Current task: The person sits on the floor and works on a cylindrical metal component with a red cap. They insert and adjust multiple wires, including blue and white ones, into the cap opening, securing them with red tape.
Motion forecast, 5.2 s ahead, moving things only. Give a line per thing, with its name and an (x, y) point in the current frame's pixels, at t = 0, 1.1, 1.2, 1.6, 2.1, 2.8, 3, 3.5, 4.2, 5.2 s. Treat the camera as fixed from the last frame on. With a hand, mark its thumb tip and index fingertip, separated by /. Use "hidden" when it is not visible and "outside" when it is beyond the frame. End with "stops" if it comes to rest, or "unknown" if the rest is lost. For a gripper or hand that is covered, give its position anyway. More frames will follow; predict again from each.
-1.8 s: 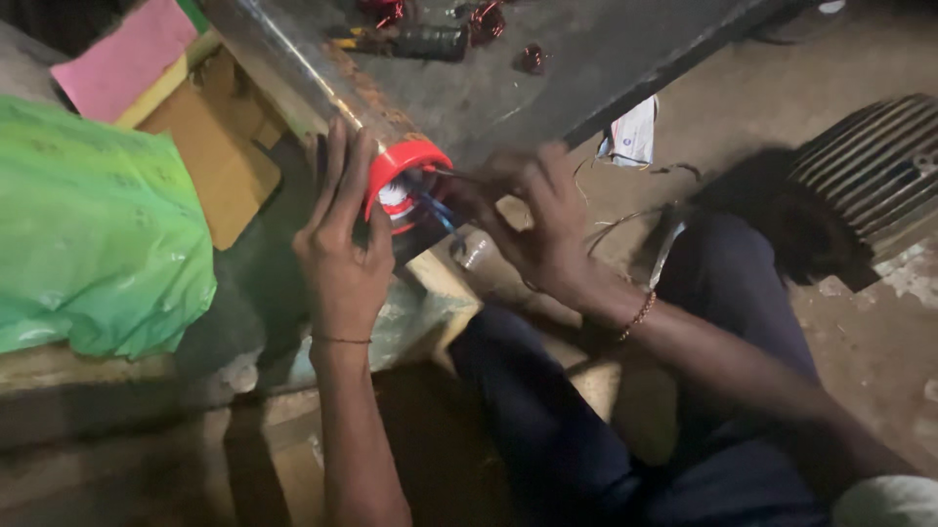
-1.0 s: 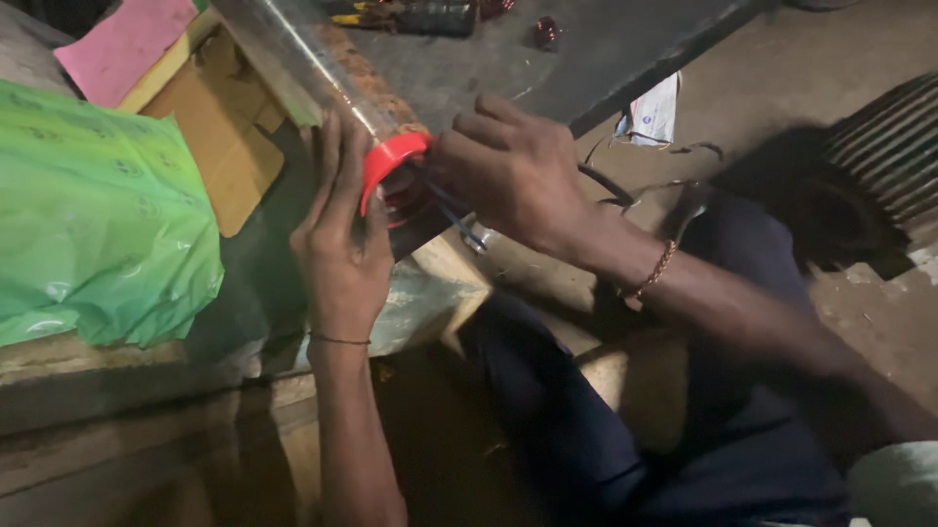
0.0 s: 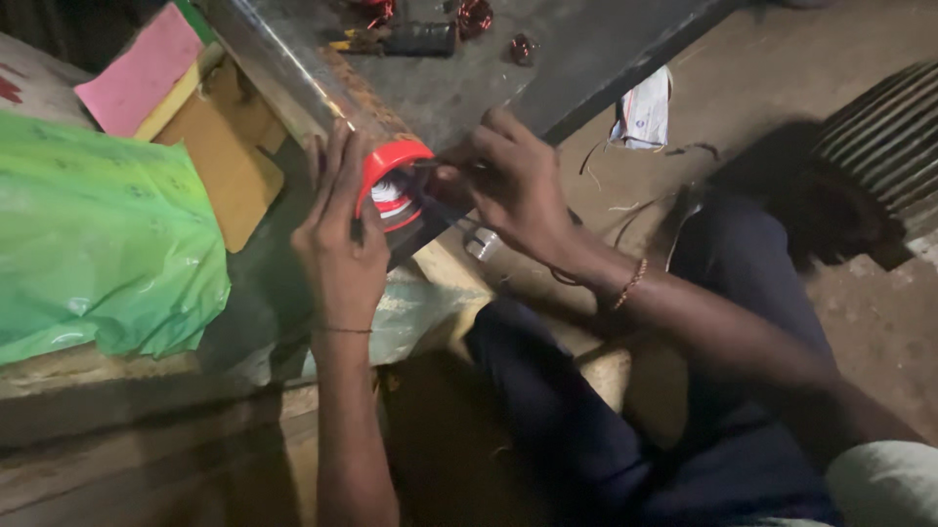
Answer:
blue wire lead: (457, 222) (457, 222) (457, 222) (457, 222) (457, 222) (457, 222) (457, 222) (457, 222) hidden (434, 201)
black wire with red sleeve: (447, 165) (497, 182) stops
left hand: (362, 194)/(355, 127) (362, 207)/(344, 141) (359, 211)/(343, 143) (344, 204)/(344, 145) (374, 204)/(350, 144) (375, 197)/(357, 138) (379, 198)/(355, 142) (367, 200)/(355, 139) stops
right hand: (447, 177)/(457, 159) (400, 226)/(386, 197) (383, 218)/(378, 188) (365, 216)/(370, 196) (398, 225)/(381, 197) (381, 209)/(381, 182) (382, 214)/(381, 183) (394, 225)/(375, 180) (452, 232)/(434, 177) (464, 229)/(455, 192)

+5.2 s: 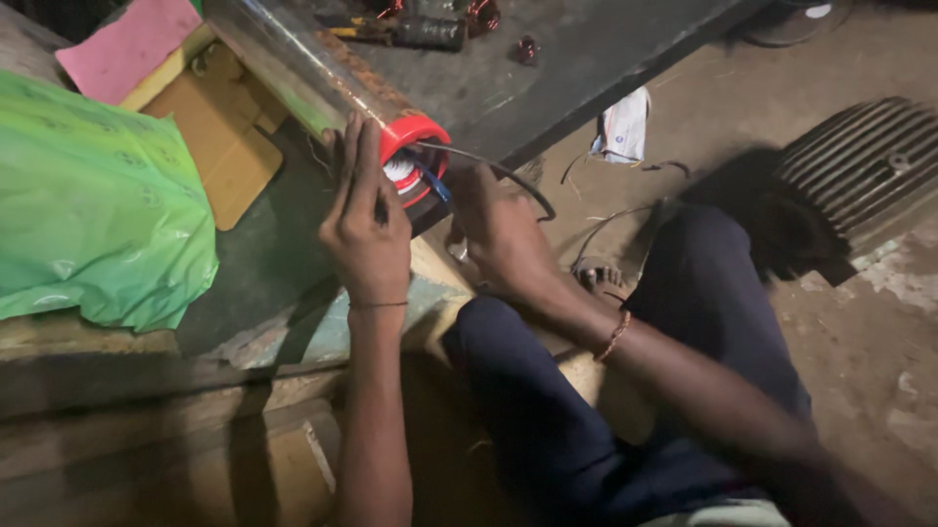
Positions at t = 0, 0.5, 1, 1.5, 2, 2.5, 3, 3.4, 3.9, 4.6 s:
steel cylinder with red cap: (322, 76) (316, 68) (322, 77) (340, 62) stops
blue wire lead: (438, 187) (438, 189) (435, 188) (449, 201) (455, 194) (459, 198) (447, 185) (447, 189) (455, 192) (451, 204)
black wire with red sleeve: (491, 165) (491, 165) (470, 166) (482, 180) (505, 165) (505, 165) (501, 155) (499, 155) (511, 166) (509, 161)
left hand: (373, 179)/(367, 118) (374, 174)/(371, 116) (385, 173)/(378, 112) (364, 213)/(344, 177) (447, 227)/(454, 203) (462, 204)/(473, 186) (461, 213)/(456, 200) (459, 230)/(455, 209) (473, 233)/(460, 207) (458, 218)/(461, 215)
right hand: (465, 217)/(458, 181) (466, 212)/(464, 210) (492, 227)/(463, 213) (499, 242)/(482, 229) (482, 235)/(477, 223) (473, 238)/(463, 229) (464, 208)/(464, 186) (459, 208)/(462, 184) (475, 224)/(477, 202) (484, 220)/(483, 197)

